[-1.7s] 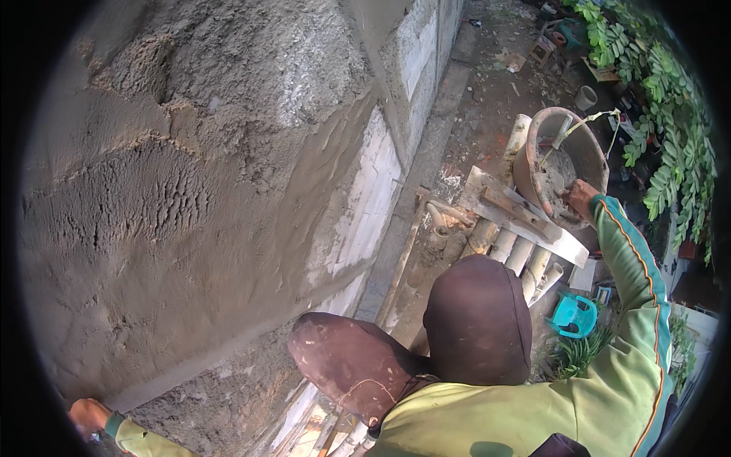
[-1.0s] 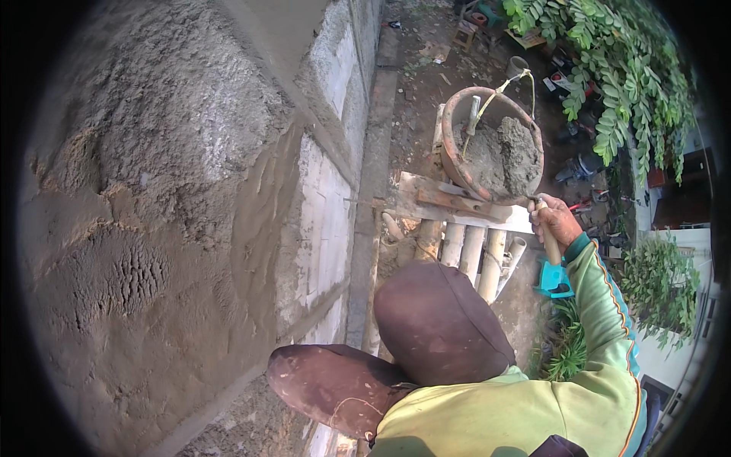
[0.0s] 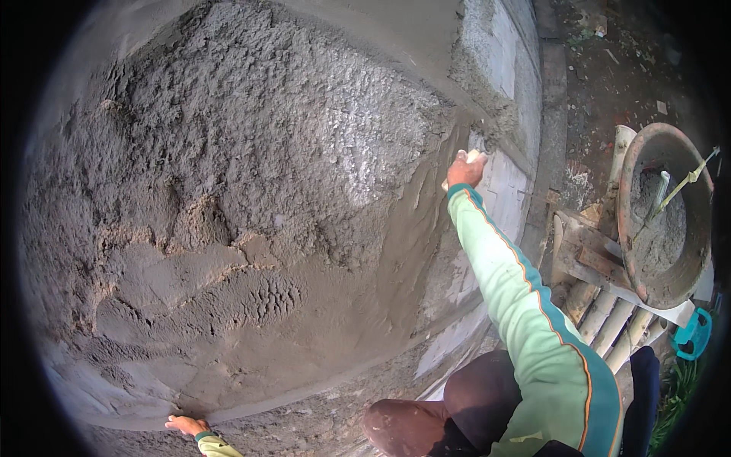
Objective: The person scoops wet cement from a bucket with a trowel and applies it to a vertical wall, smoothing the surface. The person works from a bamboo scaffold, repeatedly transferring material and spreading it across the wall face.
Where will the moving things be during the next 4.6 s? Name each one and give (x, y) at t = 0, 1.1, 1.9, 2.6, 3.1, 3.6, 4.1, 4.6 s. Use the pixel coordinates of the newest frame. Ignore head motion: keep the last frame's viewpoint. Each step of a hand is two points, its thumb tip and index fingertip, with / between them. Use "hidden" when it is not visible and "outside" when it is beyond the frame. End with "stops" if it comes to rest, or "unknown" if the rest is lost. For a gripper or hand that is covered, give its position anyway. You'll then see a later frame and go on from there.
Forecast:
steel trowel with wooden handle: (474, 146) (443, 120) (437, 134) (438, 126) (447, 135) (423, 201) (456, 125) (438, 209)
left hand: (172, 415)/(175, 420) (160, 432)/(169, 427) (162, 437)/(168, 435) (158, 435)/(161, 428) (162, 435)/(163, 433) (161, 429)/(166, 427) stops
right hand: (466, 149)/(474, 148) (446, 140)/(446, 136) (435, 153)/(445, 139) (444, 139)/(440, 140) (452, 148)/(451, 153) (427, 221)/(428, 224) (460, 142)/(459, 145) (445, 227)/(444, 231)

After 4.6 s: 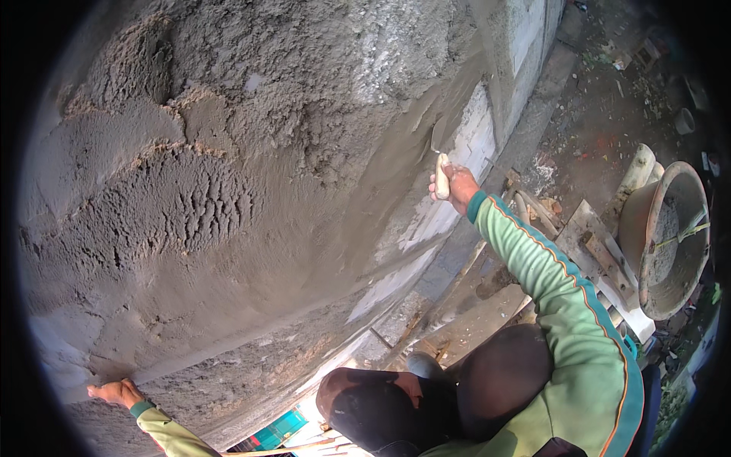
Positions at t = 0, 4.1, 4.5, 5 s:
steel trowel with wooden handle: (441, 141) (662, 287) (588, 147) (446, 106)
left hand: (88, 385)/(91, 378) (91, 374)/(92, 383) (92, 384)/(96, 391) (93, 386)/(96, 394)
right hand: (445, 162)/(439, 166) (643, 349)/(637, 335) (549, 188)/(546, 177) (434, 113)/(444, 115)

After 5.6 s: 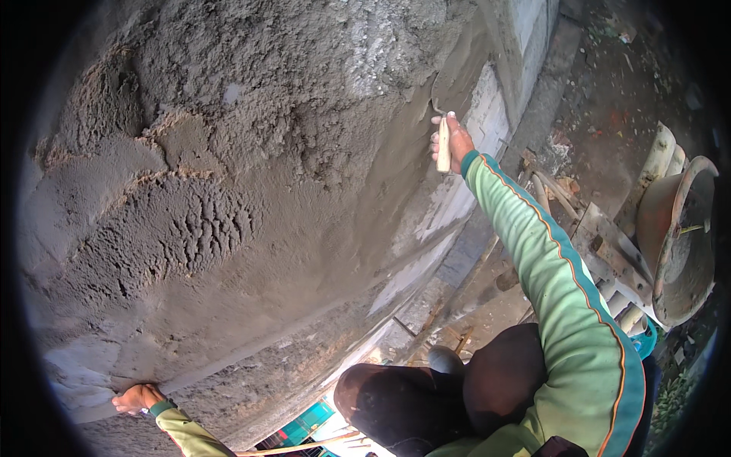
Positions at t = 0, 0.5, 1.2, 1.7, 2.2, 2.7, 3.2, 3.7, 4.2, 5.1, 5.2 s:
steel trowel with wooden handle: (443, 101) (509, 207) (688, 205) (672, 254) (653, 305) (689, 288) (667, 344) (633, 148) outside (604, 262) (583, 255)
cement-stained bucket with wire handle: (681, 240) (681, 240) (681, 240) (680, 238) (682, 292) (690, 256) stops
rectangular wooden plastering float: (617, 263) (617, 263) (617, 263) (617, 263) (617, 263) (617, 263) (617, 263) (617, 263) (617, 263) (593, 271) (568, 275)
right hand: (453, 112)/(435, 121) (516, 274)/(526, 256) (699, 233)/(698, 239) (692, 273)/(692, 276) (656, 308)/(655, 318) (672, 329)/(673, 331) (645, 403)/(641, 388) (603, 184)/(593, 167) (396, 2)/(410, 4) (606, 289)/(624, 273) (586, 299)/(604, 283)

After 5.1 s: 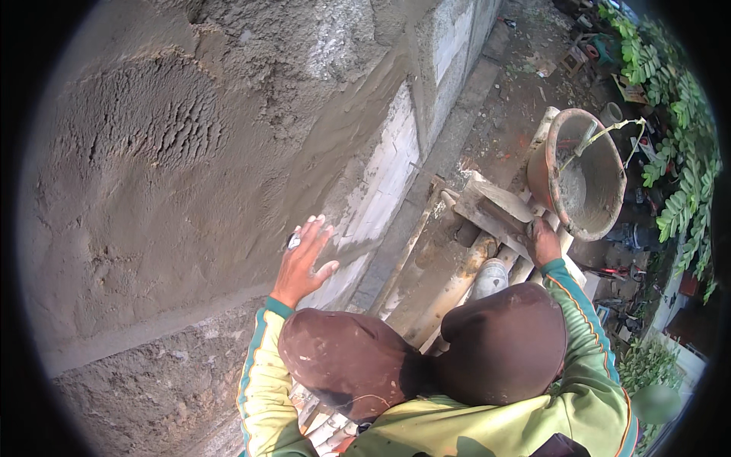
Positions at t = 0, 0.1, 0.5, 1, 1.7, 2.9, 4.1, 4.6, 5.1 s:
steel trowel with wooden handle: (516, 217) (495, 204) (396, 196) (398, 136) (412, 128) (577, 196) (587, 213) (608, 190) (630, 212)
cement-stained bucket with wire handle: (579, 174) (579, 174) (579, 174) (579, 174) (579, 174) (579, 174) (585, 192) (578, 190) (578, 190)
rectangular wooden plastering float: (508, 226) (484, 224) (359, 225) (279, 352) (365, 430) hidden hidden hidden hidden
left hand: (329, 262)/(321, 226) (345, 263)/(340, 224) (322, 235)/(309, 200) (262, 386)/(261, 378) (415, 449)/(417, 445) (567, 179)/(519, 127) (555, 201)/(548, 177) (475, 194)/(457, 150) (326, 240)/(316, 224)
right hand: (524, 239)/(537, 223) (507, 241)/(519, 224) (418, 235)/(414, 205) (413, 195)/(416, 183) (432, 172)/(437, 161) (593, 213)/(596, 216) (584, 255)/(583, 258) (614, 247)/(603, 237) (632, 260)/(621, 251)

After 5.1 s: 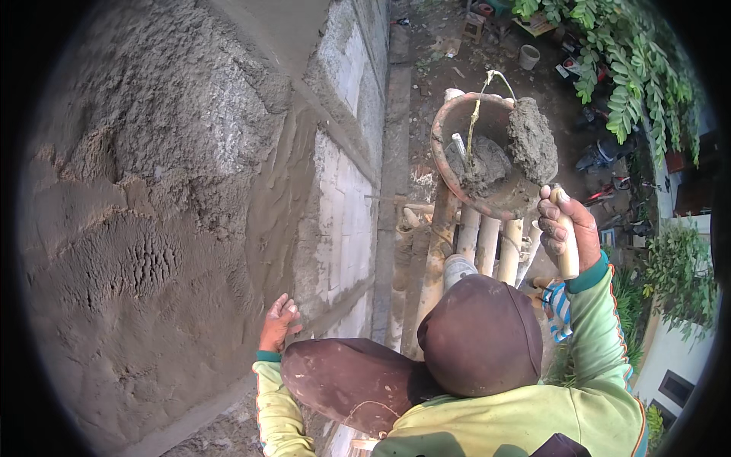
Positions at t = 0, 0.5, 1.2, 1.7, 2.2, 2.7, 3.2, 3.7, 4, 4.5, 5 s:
steel trowel with wooden handle: (536, 151) (452, 120) (228, 164) (560, 183) (499, 178) (564, 178) (555, 102) (540, 106) (537, 99) (573, 128) (567, 145)
cement-stained bucket with wire handle: (488, 155) (488, 155) (488, 155) (488, 155) (488, 155) (488, 155) (488, 155) (491, 152) (491, 155) (499, 167) (482, 167)
left hand: (294, 308)/(284, 296) (293, 329)/(284, 319) (281, 417)/(271, 409) (330, 277)/(322, 246) (336, 154)/(348, 144) (436, 194)/(408, 160) (517, 153)/(502, 124) (522, 138)/(525, 134) (544, 113)/(534, 108) (539, 120)/(543, 116) (447, 91)/(438, 81)
right hand: (563, 194)/(546, 192) (504, 163)/(478, 166) (222, 176)/(232, 167) (533, 253)/(537, 240) (514, 233)/(512, 207) (554, 235)/(555, 232) (555, 143)/(560, 149) (546, 137)/(549, 149) (527, 146)/(534, 149) (537, 134)/(542, 142) (541, 148)/(545, 160)

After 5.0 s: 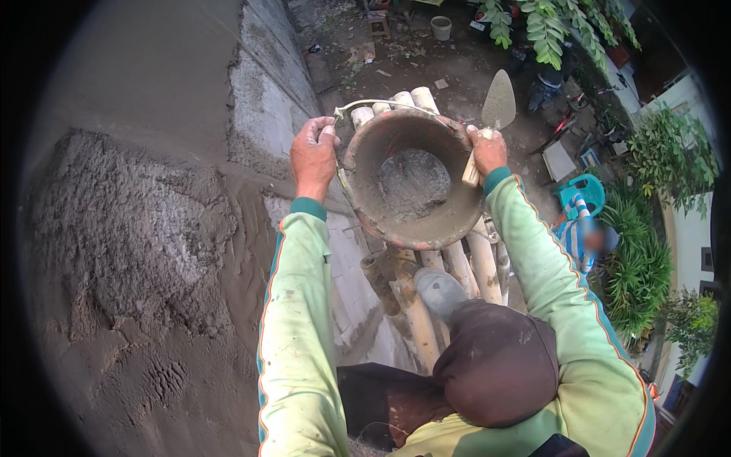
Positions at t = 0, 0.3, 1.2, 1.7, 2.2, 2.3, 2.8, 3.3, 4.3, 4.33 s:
steel trowel with wooden handle: (497, 109) (527, 92) (444, 193) (471, 212) (388, 215) (376, 221) (335, 232) outside hidden hidden
cement-stained bucket with wire handle: (412, 178) (424, 170) (431, 189) (454, 203) (383, 216) (360, 243) (344, 446) outside hidden hidden
left hand: (337, 128)/(328, 120) (373, 187)/(348, 181) (401, 232)/(383, 194) (443, 249)/(397, 211) (375, 279)/(366, 262) (363, 305)/(356, 289) outside outside unknown
right hand: (470, 126)/(482, 133) (499, 137)/(513, 137) (478, 203)/(480, 199) (489, 216)/(495, 212) (421, 250)/(433, 256) (415, 257)/(423, 265) (328, 302)/(341, 290) outside unknown

